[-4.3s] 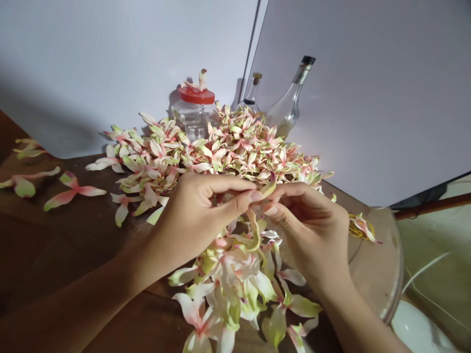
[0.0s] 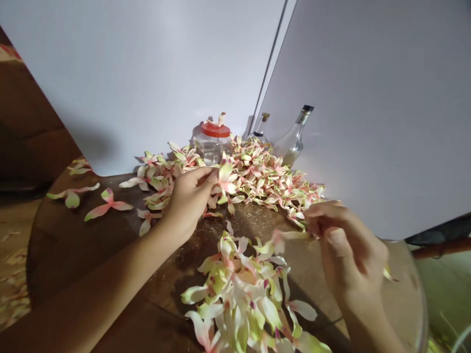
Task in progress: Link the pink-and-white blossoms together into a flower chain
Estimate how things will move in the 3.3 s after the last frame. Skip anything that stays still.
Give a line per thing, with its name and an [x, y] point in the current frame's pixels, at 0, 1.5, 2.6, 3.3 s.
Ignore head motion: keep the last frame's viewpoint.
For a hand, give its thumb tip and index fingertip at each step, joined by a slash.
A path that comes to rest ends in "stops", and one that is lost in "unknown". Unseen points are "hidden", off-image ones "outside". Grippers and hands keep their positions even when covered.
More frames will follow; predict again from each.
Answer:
pink-and-white blossom: [224, 182] [261, 214] [279, 244] hidden
pink-and-white blossom: hidden hidden [239, 196] [256, 241]
left hand: [223, 172]/[226, 176] [248, 205]/[251, 210] [244, 189]/[244, 192] [223, 174]/[224, 183]
right hand: [318, 224]/[303, 218] [284, 223]/[283, 225] [290, 237]/[277, 242] [267, 228]/[267, 230]

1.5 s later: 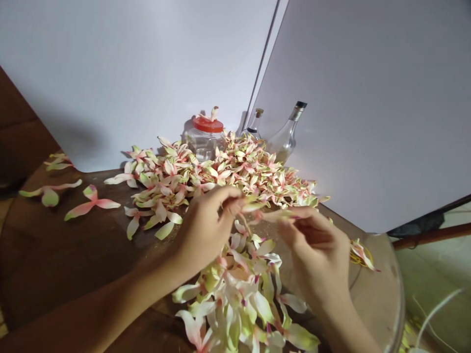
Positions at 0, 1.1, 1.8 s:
pink-and-white blossom: [254, 211] [272, 241] hidden
pink-and-white blossom: hidden [232, 193] [249, 239]
left hand: [241, 202]/[244, 208] [237, 185]/[237, 189] [216, 170]/[217, 180]
right hand: [277, 220]/[276, 222] [283, 234]/[270, 239] [260, 225]/[260, 227]

